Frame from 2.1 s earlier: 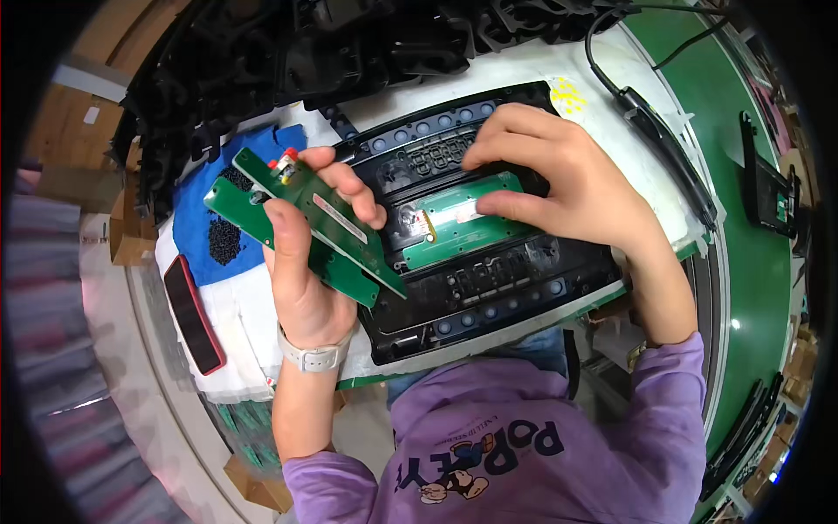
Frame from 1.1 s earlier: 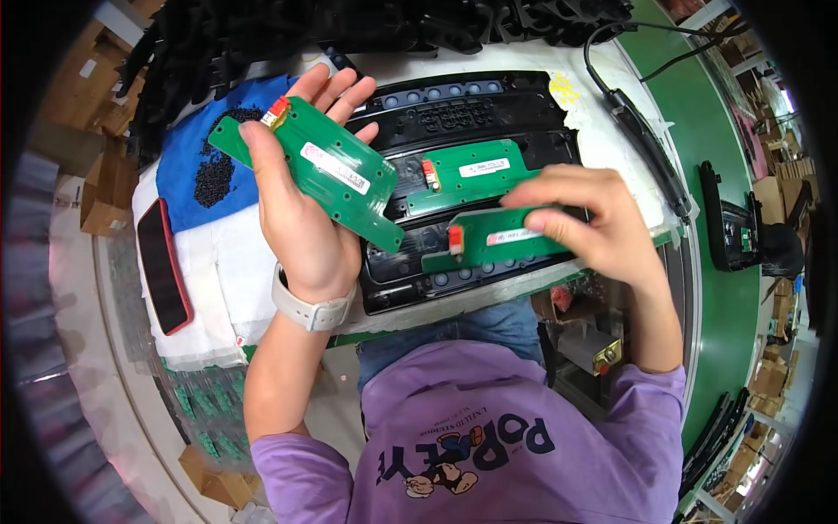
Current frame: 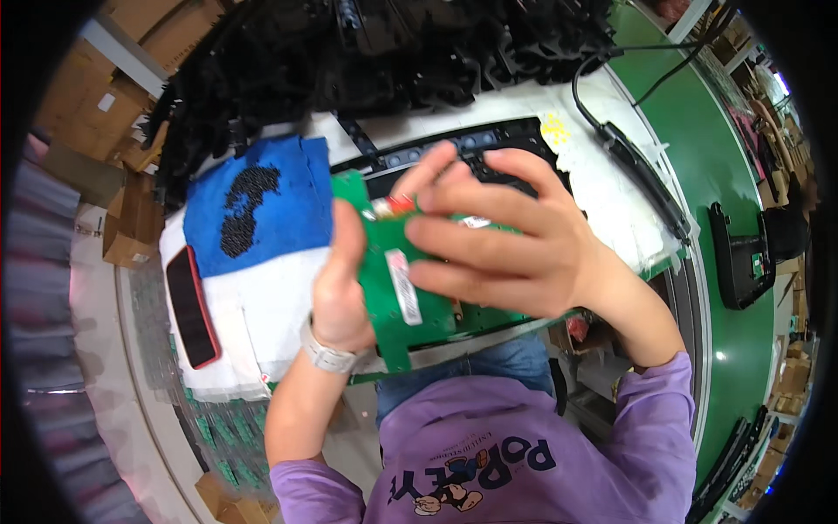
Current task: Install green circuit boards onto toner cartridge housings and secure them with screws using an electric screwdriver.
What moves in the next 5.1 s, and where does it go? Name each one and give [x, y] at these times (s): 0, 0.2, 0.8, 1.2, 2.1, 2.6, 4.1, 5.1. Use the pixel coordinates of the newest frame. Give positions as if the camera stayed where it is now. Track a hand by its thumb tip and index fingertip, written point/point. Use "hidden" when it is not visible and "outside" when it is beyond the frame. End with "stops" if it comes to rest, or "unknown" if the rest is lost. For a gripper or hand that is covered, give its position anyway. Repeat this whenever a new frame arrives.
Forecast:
green circuit board: [399, 275] [404, 286] [439, 135] [432, 134] [428, 144] [445, 144] stops
black electric screwdriver: [646, 177] [646, 177] [646, 177] [646, 177] [646, 177] [646, 177] outside [463, 14]
left hand: [325, 184]/[448, 161] [336, 201]/[478, 200] [398, 192]/[383, 138] [401, 223]/[412, 172] [273, 201]/[251, 185] [250, 172]/[253, 180] [389, 176]/[401, 177] [345, 150]/[362, 154]
right hand: [467, 273]/[448, 262] [487, 272]/[459, 266] [496, 174]/[475, 150] [486, 180]/[478, 152] [496, 175]/[488, 152] [584, 140]/[592, 110] outside [399, 20]/[406, 28]

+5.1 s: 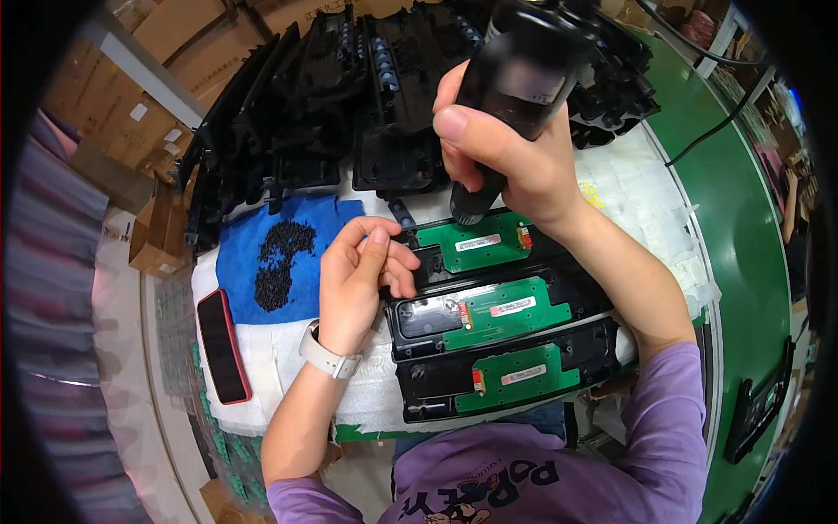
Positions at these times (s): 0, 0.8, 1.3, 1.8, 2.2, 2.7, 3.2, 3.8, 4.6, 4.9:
black electric screwdriver: [511, 111] [565, 113] [585, 131] [572, 136] [575, 140] [527, 106] [490, 103] [504, 100] [558, 118] [572, 128]
left hand: [382, 228]/[399, 231] [397, 238]/[410, 243] [429, 265]/[429, 258] [415, 253]/[421, 258] [400, 247]/[418, 262] [380, 231]/[397, 223] [380, 225]/[392, 226] [400, 234]/[406, 236] [402, 242]/[409, 229] [425, 265]/[431, 253]
right hand: [444, 121]/[449, 123] [548, 59]/[490, 66] [636, 57]/[569, 63] [617, 54]/[549, 55] [626, 61]/[561, 67] [460, 130]/[456, 116] [415, 142]/[433, 149] [435, 129]/[443, 131] [553, 68]/[480, 79] [653, 59]/[566, 53]

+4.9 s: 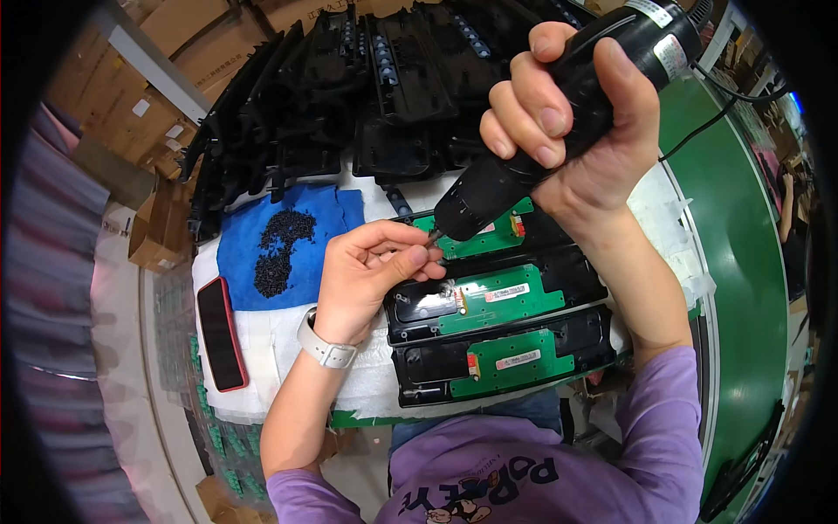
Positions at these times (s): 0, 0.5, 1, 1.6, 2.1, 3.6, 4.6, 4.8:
black electric screwdriver: [563, 121] [528, 118] [498, 124] [535, 123] [568, 130] [548, 119] [517, 85] [525, 96]
left hand: [421, 249]/[427, 238] [383, 218]/[398, 211] [376, 216]/[391, 221] [408, 236]/[409, 238] [413, 235]/[418, 239] [386, 221]/[412, 223] [399, 228]/[391, 229] [403, 240]/[398, 246]
right hand: [628, 46]/[546, 42] [467, 120]/[450, 121] [427, 164]/[433, 152] [494, 125]/[447, 125] [651, 67]/[540, 58] [550, 32]/[517, 54] [462, 92]/[483, 112] [466, 112]/[477, 122]

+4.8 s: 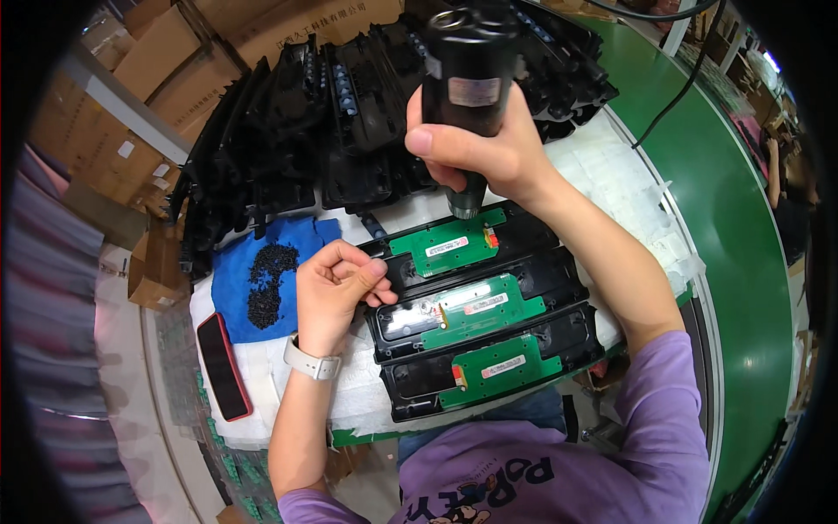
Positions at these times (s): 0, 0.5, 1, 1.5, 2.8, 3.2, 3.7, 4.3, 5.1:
black electric screwdriver: [467, 111] [546, 110] [505, 126] [489, 103] [518, 118] [554, 113] [544, 162] [540, 167] [481, 140]
left hand: [380, 262]/[376, 268] [390, 276]/[383, 281] [423, 313]/[408, 252] [437, 304]/[419, 254] [256, 269]/[256, 273] [350, 227]/[365, 227] [379, 259]/[393, 271] [404, 280]/[413, 285] [351, 249]/[367, 248]
right hand: [409, 139]/[425, 145] [511, 62]/[463, 82] [492, 43]/[451, 76] [435, 115]/[448, 131] [466, 135]/[451, 120] [512, 105]/[470, 101] [689, 109]/[523, 71] [642, 78]/[497, 74] [422, 156]/[433, 168]

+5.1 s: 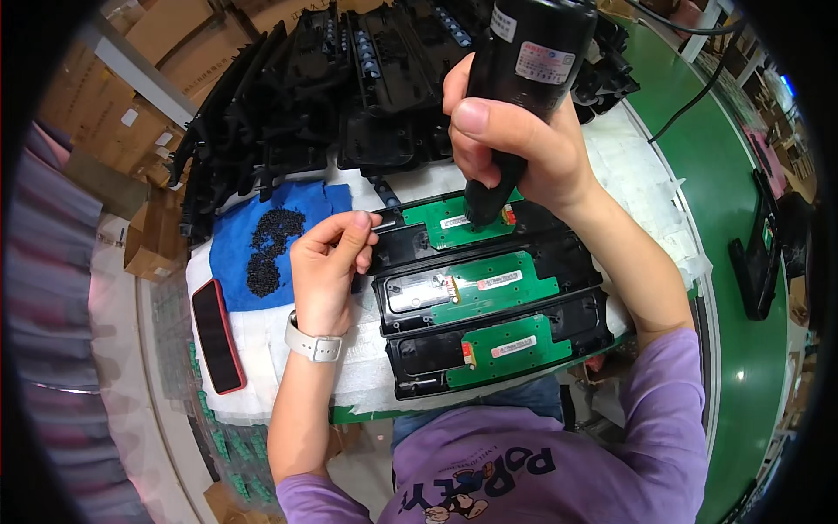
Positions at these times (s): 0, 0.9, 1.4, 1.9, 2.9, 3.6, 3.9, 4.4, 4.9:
black electric screwdriver: [519, 102] [575, 111] [564, 119] [579, 109] [636, 164] [618, 167] [611, 111] [597, 95] [567, 87]
left hand: [362, 215]/[378, 216] [406, 243]/[413, 230] [419, 259]/[423, 242] [367, 222]/[387, 215] [421, 246]/[427, 235] [444, 271]/[444, 256] [388, 223]/[404, 214] [334, 204]/[354, 206] [350, 211]/[358, 207]
right hand: [459, 110]/[465, 127] [611, 36]/[512, 46] [606, 42]/[534, 42] [533, 102]/[528, 118] [702, 114]/[647, 87] [672, 102]/[626, 97] [607, 66]/[572, 67] [566, 66]/[559, 73] [528, 75]/[532, 90]

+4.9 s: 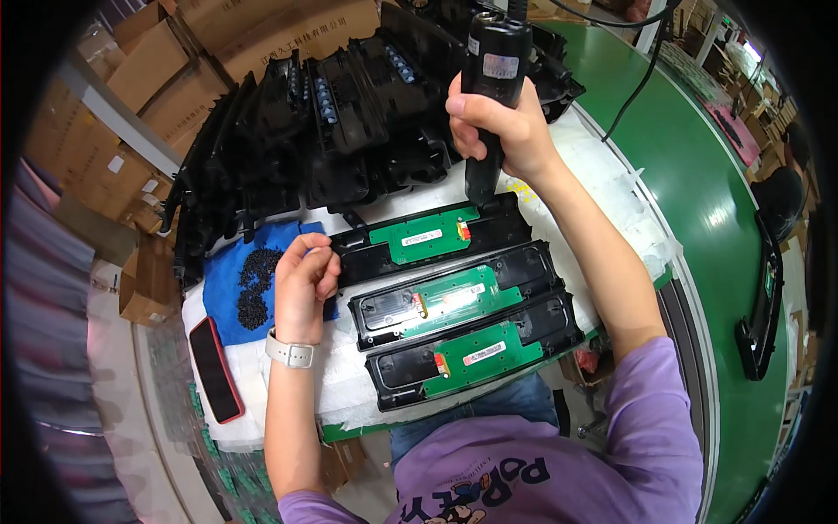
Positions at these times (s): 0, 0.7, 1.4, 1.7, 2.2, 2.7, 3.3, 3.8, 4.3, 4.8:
black electric screwdriver: [491, 107] [546, 160] [442, 123] [361, 138] [323, 150] [322, 150] [456, 141] [504, 180] [477, 174] [422, 184]
left hand: [322, 245]/[329, 241] [407, 275]/[408, 274] [344, 244]/[356, 245] [288, 243]/[300, 232] [303, 241]/[321, 242] [332, 242]/[333, 237] [354, 252]/[362, 251] [392, 279]/[399, 279] [345, 250]/[367, 245] [359, 250]/[377, 252]
right hand: [453, 104]/[461, 116] [599, 102]/[543, 94] [416, 73]/[389, 91] [311, 155]/[327, 160] [285, 171]/[308, 179] [283, 167]/[303, 173] [506, 60]/[413, 77] [580, 116]/[487, 114] [452, 152]/[419, 161] [361, 253]/[374, 228]

